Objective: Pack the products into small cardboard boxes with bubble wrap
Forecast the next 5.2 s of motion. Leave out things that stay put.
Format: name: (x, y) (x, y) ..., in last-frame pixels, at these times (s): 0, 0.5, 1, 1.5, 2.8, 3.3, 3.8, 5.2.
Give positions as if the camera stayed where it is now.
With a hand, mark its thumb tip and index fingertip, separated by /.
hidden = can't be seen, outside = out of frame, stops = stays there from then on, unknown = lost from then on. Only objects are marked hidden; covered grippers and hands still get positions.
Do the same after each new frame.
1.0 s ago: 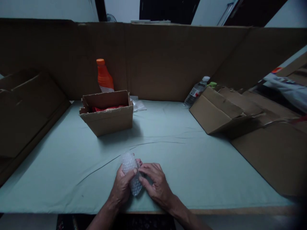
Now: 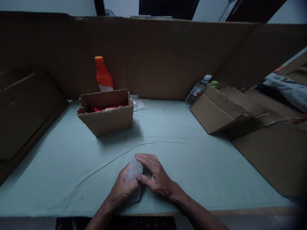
bubble wrap bundle: (135, 176) (136, 178) (136, 179) (132, 180) (131, 171) (129, 177) (132, 183) (127, 164)
left hand: (142, 177)/(141, 169) (143, 177)/(140, 169) (143, 178)/(141, 172) (140, 171)/(137, 162) (132, 166)/(128, 153) (134, 168)/(131, 156) (140, 173)/(137, 169) (119, 161)/(118, 157)
right hand: (139, 177)/(136, 155) (137, 181)/(133, 158) (138, 176)/(136, 154) (145, 166)/(142, 152) (142, 165)/(139, 156) (136, 171)/(132, 151) (129, 181)/(122, 156) (145, 163)/(134, 153)

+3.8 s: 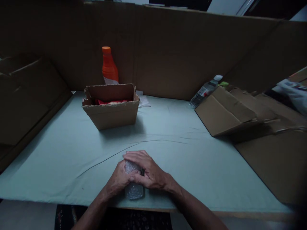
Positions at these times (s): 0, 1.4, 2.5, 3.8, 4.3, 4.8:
bubble wrap bundle: (134, 179) (130, 160) (153, 143) (142, 151) (155, 130) (134, 81)
left hand: (142, 169)/(139, 165) (122, 157)/(121, 152) (130, 157)/(127, 152) (136, 158)/(138, 156) (105, 114)/(104, 100) (99, 121)/(103, 117)
right hand: (132, 177)/(126, 152) (149, 160)/(137, 149) (149, 146)/(149, 142) (141, 156)/(140, 149) (155, 129)/(155, 129) (134, 85)/(135, 84)

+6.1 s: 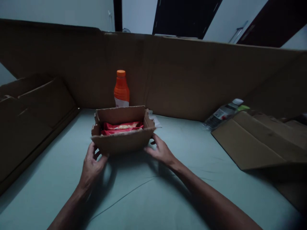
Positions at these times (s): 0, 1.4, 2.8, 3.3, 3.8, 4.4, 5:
small cardboard box with red packets: (123, 132) (191, 182) outside stops
small cardboard box with white and blue packets: (24, 131) (24, 131) (24, 131) outside (66, 162) (119, 163) (123, 136)
right hand: (146, 147)/(144, 134) (217, 216)/(227, 166) unknown

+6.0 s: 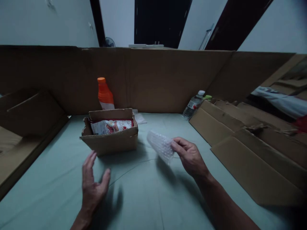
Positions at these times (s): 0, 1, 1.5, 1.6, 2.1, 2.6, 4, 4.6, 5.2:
bubble wrap strip: (161, 146) (121, 177) (126, 191) (128, 195) (124, 213) (126, 183) (121, 196) (121, 195) (121, 191)
left hand: (109, 168)/(95, 152) (112, 193)/(116, 188) (118, 205)/(118, 213) (115, 225)/outside outside (117, 190)/(119, 180) (112, 214)/(114, 202) (111, 210)/(114, 200) (113, 198)/(110, 187)
right hand: (172, 142)/(169, 145) (128, 207)/(120, 197) (145, 182)/(137, 184) (142, 161)/(135, 162) (133, 173)/(130, 167) (138, 201)/(133, 195) (135, 207)/(128, 199) (131, 202)/(126, 194) (132, 194)/(125, 187)

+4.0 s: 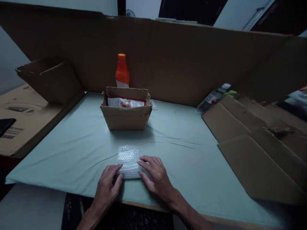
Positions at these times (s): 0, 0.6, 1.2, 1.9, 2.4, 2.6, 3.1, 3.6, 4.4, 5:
bubble wrap strip: (129, 162) (129, 162) (129, 159) (132, 169) (133, 170) (134, 171) (136, 170) (138, 170) (124, 111) (126, 109)
left hand: (121, 173)/(123, 166) (120, 170)/(123, 164) (123, 163)/(120, 154) (124, 173)/(123, 161) (126, 173)/(131, 165) (127, 171)/(131, 163) (114, 150)/(116, 140) (114, 111)/(117, 104) (112, 125)/(116, 123) (110, 122)/(111, 112)
right hand: (140, 172)/(135, 165) (137, 169)/(134, 162) (138, 164)/(133, 157) (135, 174)/(134, 157) (134, 181)/(132, 158) (135, 177)/(132, 160) (138, 170)/(133, 160) (139, 171)/(134, 160) (128, 109)/(121, 107) (130, 104)/(126, 101)

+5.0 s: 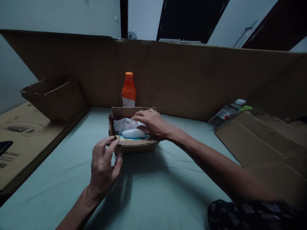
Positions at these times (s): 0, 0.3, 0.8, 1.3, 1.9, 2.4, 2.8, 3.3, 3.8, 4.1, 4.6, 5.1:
small cardboard box with white and blue packets: (135, 133) (136, 131) (150, 136) (157, 161) (161, 160) (183, 160) (227, 153) (234, 147) (233, 142) (231, 141) stops
bubble wrap strip: (134, 132) (134, 132) (145, 136) (155, 161) (163, 161) (183, 158) hidden hidden hidden hidden hidden hidden
left hand: (117, 151)/(120, 140) (115, 146)/(108, 132) (132, 152)/(127, 139) (127, 178)/(121, 168) (145, 176)/(134, 165) (160, 170)/(147, 157) (175, 182)/(166, 170) (166, 181)/(162, 173) (168, 181)/(163, 173) (169, 181)/(164, 174) (166, 181)/(164, 175) (165, 181)/(164, 176)
right hand: (139, 126)/(134, 122) (177, 134)/(174, 128) (170, 153)/(168, 143) (181, 191)/(188, 160) (189, 199)/(199, 156) (201, 191)/(221, 161) (231, 175)/(266, 166) (232, 162)/(271, 161) (229, 156)/(265, 155) (226, 158)/(253, 155) (215, 170)/(223, 163) (208, 174)/(205, 167)

